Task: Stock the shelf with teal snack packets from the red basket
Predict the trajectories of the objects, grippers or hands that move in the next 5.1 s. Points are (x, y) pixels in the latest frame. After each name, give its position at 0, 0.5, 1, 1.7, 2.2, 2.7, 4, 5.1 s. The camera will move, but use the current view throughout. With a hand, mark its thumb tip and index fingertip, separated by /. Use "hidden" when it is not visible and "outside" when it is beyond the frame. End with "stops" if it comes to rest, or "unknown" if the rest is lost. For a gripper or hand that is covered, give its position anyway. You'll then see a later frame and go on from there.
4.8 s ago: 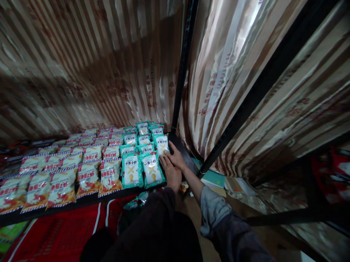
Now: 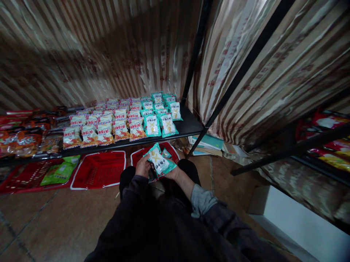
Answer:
teal snack packet: (159, 161) (156, 160) (159, 157) (161, 159) (152, 158) (153, 158) (156, 162) (159, 161)
left hand: (149, 155)/(150, 155) (147, 162)/(147, 163) (150, 161)/(150, 161) (153, 172)/(154, 173) (149, 172)/(150, 168) (153, 176)/(153, 171) (142, 150)/(143, 153) (146, 149)/(146, 150)
right hand: (161, 156)/(154, 159) (168, 156)/(166, 157) unknown

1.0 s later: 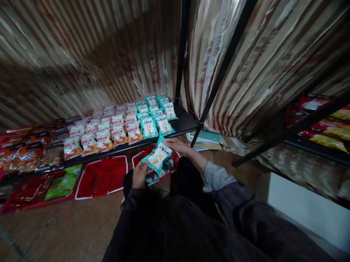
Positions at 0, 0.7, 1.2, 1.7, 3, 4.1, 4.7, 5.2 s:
left hand: (149, 161)/(150, 161) (154, 171)/(155, 172) (150, 172)/(151, 168) (154, 176)/(154, 171) (141, 152)/(142, 155) (144, 150)/(145, 151) stops

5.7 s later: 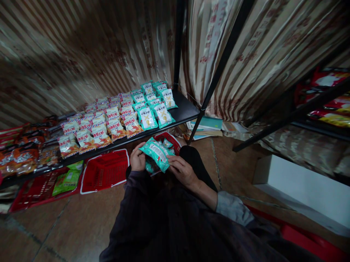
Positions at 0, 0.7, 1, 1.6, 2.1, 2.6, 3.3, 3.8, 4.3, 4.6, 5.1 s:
teal snack packet: (157, 154) (158, 154) (158, 153) (162, 155) (162, 157) (163, 158) (163, 158) (162, 161) (161, 163) (159, 163) (162, 155)
left hand: (142, 149)/(145, 144) (146, 149)/(144, 144) (148, 155)/(144, 146) (149, 153)/(147, 146) (151, 147)/(149, 145) (148, 146)/(148, 149) (149, 146)/(149, 148) (154, 148)/(153, 150) (152, 152)/(149, 153) (150, 151)/(147, 152) (151, 145)/(150, 147)
right hand: (171, 166)/(167, 167) (171, 166)/(165, 166) (174, 160)/(174, 153) (175, 156)/(175, 155) (175, 156)/(175, 154) (177, 153)/(175, 155) (178, 150)/(177, 153) (172, 164)/(161, 160) (168, 172)/(162, 156) (164, 180)/(161, 156) (165, 164)/(166, 149)

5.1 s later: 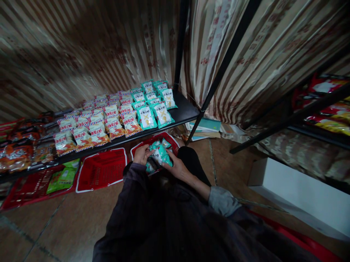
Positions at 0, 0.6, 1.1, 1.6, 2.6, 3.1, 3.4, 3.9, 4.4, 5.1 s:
teal snack packet: (161, 155) (163, 146) (165, 143) (178, 125) (177, 99) (174, 100) (174, 101) stops
left hand: (150, 145)/(148, 146) (158, 149)/(158, 148) (164, 147)/(160, 145) (175, 131)/(170, 127) (183, 114)/(177, 103) (181, 115)/(177, 104) (181, 116)/(180, 104) (173, 125)/(175, 115) (172, 124)/(172, 116) (169, 122)/(171, 115)
right hand: (163, 164)/(164, 149) (167, 150)/(166, 142) (171, 146)/(169, 138) (183, 129)/(182, 124) (182, 103)/(181, 102) (179, 104)/(178, 102) (179, 105)/(181, 100) (179, 106)/(182, 98) (177, 106)/(182, 98) (174, 108)/(180, 99)

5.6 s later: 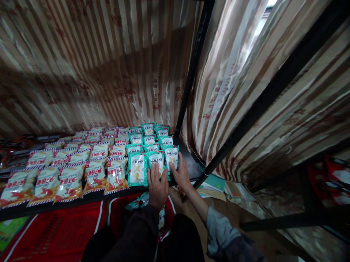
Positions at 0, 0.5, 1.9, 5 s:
teal snack packet: (156, 165) (156, 165) (153, 161) (142, 172)
left hand: (165, 180)/(167, 170) (164, 180)/(167, 168) (155, 165)/(156, 155) (149, 128)/(148, 129)
right hand: (172, 163)/(180, 153) (172, 165)/(179, 154) (159, 153)/(156, 146) (155, 125)/(152, 127)

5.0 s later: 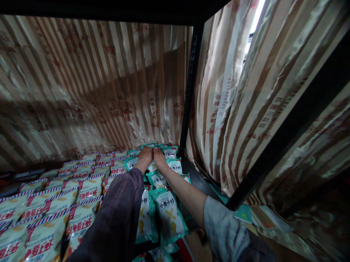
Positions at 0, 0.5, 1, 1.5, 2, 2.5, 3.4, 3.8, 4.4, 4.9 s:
teal snack packet: (144, 215) (144, 215) (144, 215) (162, 208) (158, 205) (160, 199) (156, 194) (158, 194) (158, 193) (155, 196)
teal snack packet: (150, 149) (152, 149) (152, 156) (152, 156) (151, 155) (150, 160) stops
left hand: (150, 150)/(148, 151) (150, 149)/(150, 149) (148, 152)/(148, 151) (148, 152)/(148, 151) (147, 153)/(147, 151) (149, 170)/(150, 166) (155, 202)/(150, 192) (158, 203)/(151, 190) (159, 206)/(152, 190) (162, 205)/(157, 188)
right hand: (156, 148)/(152, 149) (157, 148)/(153, 149) (162, 206)/(159, 186) (159, 214)/(162, 192) (155, 201)/(162, 182) (153, 200)/(159, 183) (157, 187)/(164, 175) (160, 189)/(166, 175) (165, 185)/(166, 174) (165, 177)/(165, 167)

